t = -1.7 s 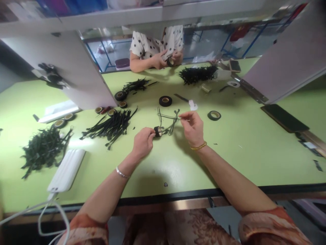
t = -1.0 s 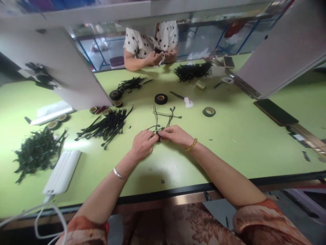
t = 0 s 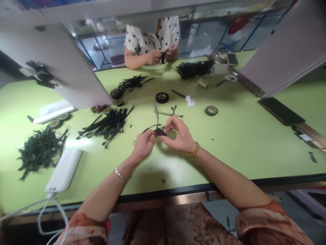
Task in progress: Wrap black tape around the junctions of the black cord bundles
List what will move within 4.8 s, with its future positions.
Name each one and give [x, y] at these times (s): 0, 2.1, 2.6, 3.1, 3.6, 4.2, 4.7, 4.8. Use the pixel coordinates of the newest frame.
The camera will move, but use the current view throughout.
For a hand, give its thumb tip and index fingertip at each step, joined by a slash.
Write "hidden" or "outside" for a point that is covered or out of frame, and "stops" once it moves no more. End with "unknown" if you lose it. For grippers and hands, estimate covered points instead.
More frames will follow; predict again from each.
small black tape roll: [160, 132] [156, 134] [160, 140] [159, 136] [162, 136] [161, 134] [162, 141] [163, 144]
left hand: [156, 135]/[156, 139] [154, 128]/[152, 134] [158, 135]/[157, 137] [157, 137]/[157, 137] [162, 142]/[159, 145] [158, 135]/[158, 138] [159, 137]/[156, 141] [161, 140]/[157, 145]
right hand: [160, 137]/[167, 130] [160, 136]/[163, 135] [162, 135]/[162, 136] [159, 132]/[164, 134] [158, 137]/[161, 131] [162, 136]/[169, 127] [162, 129]/[166, 129] [160, 131]/[167, 133]

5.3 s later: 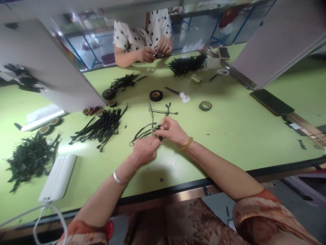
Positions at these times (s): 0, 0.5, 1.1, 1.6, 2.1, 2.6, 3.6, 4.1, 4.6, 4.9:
small black tape roll: [160, 132] [155, 133] [160, 137] [158, 131] [153, 135] [157, 135] [155, 134] [159, 137] [158, 129] [153, 131]
left hand: [160, 143]/[157, 146] [150, 128]/[148, 138] [158, 140]/[155, 141] [159, 141]/[156, 143] [149, 128]/[145, 137] [156, 138]/[151, 141] [150, 137]/[153, 135] [155, 142]/[156, 145] [155, 138]/[155, 141] [151, 129]/[147, 136]
right hand: [155, 134]/[162, 126] [158, 140]/[162, 136] [155, 133]/[161, 134] [158, 131]/[165, 122] [157, 142]/[160, 138] [159, 134]/[158, 131] [155, 134]/[159, 130] [154, 135]/[158, 131] [158, 131]/[165, 124] [160, 137]/[162, 131]

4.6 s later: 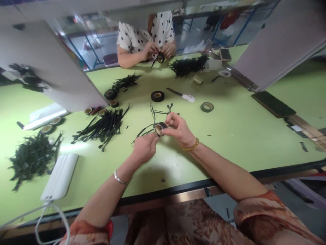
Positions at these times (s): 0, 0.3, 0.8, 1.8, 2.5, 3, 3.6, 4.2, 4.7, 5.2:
small black tape roll: [160, 129] [156, 131] [157, 136] [154, 133] [160, 139] [159, 138] [158, 133] [159, 128] [155, 134] [155, 131]
left hand: [156, 138]/[156, 141] [153, 129]/[149, 136] [154, 136]/[154, 140] [150, 128]/[145, 137] [155, 135]/[154, 139] [155, 136]/[153, 139] [158, 139]/[153, 143] [156, 138]/[156, 141] [151, 129]/[149, 135] [153, 134]/[153, 136]
right hand: [160, 132]/[168, 124] [162, 137]/[164, 132] [162, 116]/[158, 122] [159, 134]/[162, 130] [161, 134]/[158, 133] [163, 135]/[163, 137] [159, 136]/[164, 135] [160, 130]/[169, 124] [158, 138]/[164, 131] [159, 117]/[158, 121]

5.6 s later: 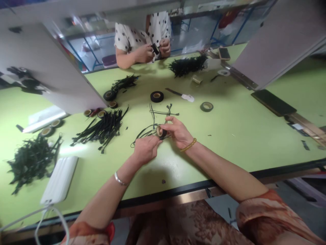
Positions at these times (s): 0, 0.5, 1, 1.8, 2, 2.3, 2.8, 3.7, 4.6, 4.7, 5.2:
small black tape roll: [161, 132] [152, 132] [157, 137] [155, 135] [157, 136] [161, 133] [157, 134] [160, 129] [158, 136] stops
left hand: [160, 141]/[156, 146] [148, 127]/[145, 137] [152, 132]/[150, 137] [151, 136]/[150, 140] [155, 138]/[153, 143] [161, 142]/[158, 146] [151, 130]/[150, 136] [156, 137]/[155, 143] [152, 135]/[153, 137] [152, 135]/[155, 134] [154, 136]/[153, 138]
right hand: [159, 126]/[167, 119] [155, 137]/[160, 131] [158, 132]/[155, 127] [156, 127]/[159, 131] [153, 131]/[158, 127] [159, 126]/[168, 121] [157, 132]/[165, 127] [159, 127]/[168, 120] [156, 130]/[157, 132] [156, 131]/[155, 132] [157, 133]/[156, 136]

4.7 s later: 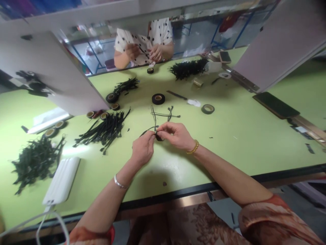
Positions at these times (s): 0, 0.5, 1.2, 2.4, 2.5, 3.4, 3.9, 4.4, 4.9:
small black tape roll: [159, 137] [158, 139] [162, 141] [160, 135] [162, 136] [152, 134] [161, 134] [160, 135] hidden
left hand: [153, 137]/[156, 136] [155, 138]/[154, 139] [157, 142]/[157, 145] [159, 139]/[158, 142] [161, 142]/[162, 142] [149, 134]/[150, 138] [156, 135]/[153, 138] [154, 136]/[154, 142] [155, 136]/[152, 144]
right hand: [158, 133]/[157, 134] [159, 135]/[157, 137] [156, 131]/[158, 134] [160, 124]/[159, 129] [158, 128]/[158, 129] [154, 138]/[162, 135] [158, 136]/[157, 136] [155, 138]/[155, 138] [155, 140]/[156, 139]

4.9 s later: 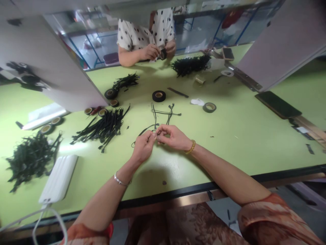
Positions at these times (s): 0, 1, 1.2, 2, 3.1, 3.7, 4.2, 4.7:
left hand: [156, 134]/[152, 143] [156, 136]/[154, 143] [158, 137]/[153, 143] [156, 140]/[155, 143] [146, 127]/[145, 133] [152, 133]/[152, 141] [147, 132]/[149, 138] [140, 130]/[139, 130]
right hand: [155, 138]/[156, 137] [157, 142]/[157, 140] [156, 142]/[157, 140] [160, 143]/[160, 143] [153, 147]/[152, 146] [157, 132]/[159, 134] [159, 130]/[158, 132] [161, 129]/[159, 129]

